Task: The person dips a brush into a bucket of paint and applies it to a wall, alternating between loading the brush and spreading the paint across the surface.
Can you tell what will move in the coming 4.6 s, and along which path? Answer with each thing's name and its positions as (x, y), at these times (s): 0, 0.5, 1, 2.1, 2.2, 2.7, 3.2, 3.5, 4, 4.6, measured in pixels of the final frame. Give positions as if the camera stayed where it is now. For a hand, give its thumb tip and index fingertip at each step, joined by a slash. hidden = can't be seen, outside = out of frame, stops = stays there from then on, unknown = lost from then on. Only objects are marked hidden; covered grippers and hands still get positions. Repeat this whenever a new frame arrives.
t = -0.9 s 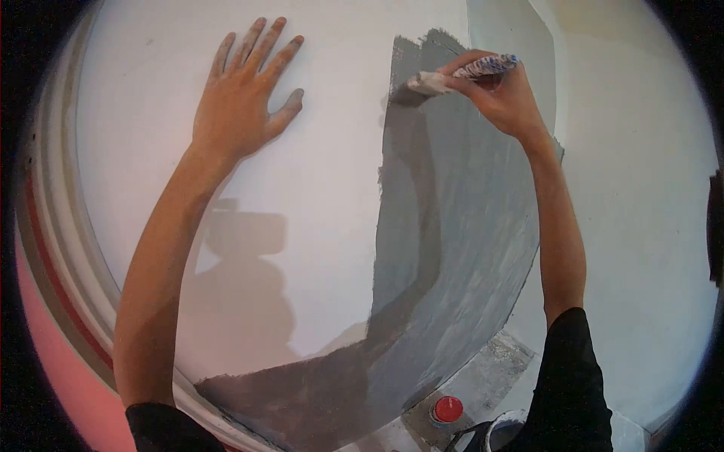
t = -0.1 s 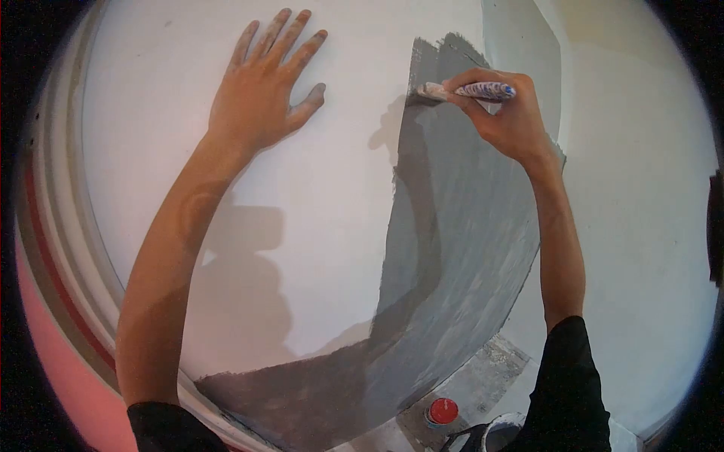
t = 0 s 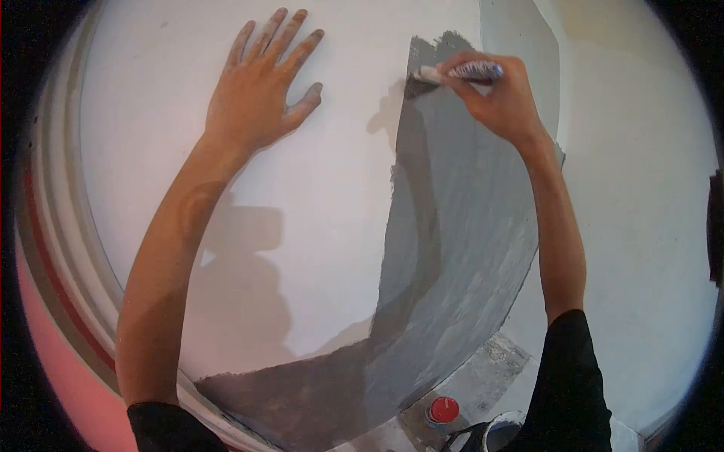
paintbrush with blue and white handle: (446, 75) (442, 94) (452, 94) (464, 20) (469, 9) (466, 32) (458, 46) (477, 15) (468, 21) (460, 72)
right hand: (445, 76)/(444, 70) (442, 98)/(438, 90) (448, 93)/(447, 88) (473, 20)/(474, 16) outside (472, 28)/(472, 24) (461, 48)/(460, 43) (485, 12)/(492, 13) (479, 18)/(480, 14) (467, 71)/(466, 62)

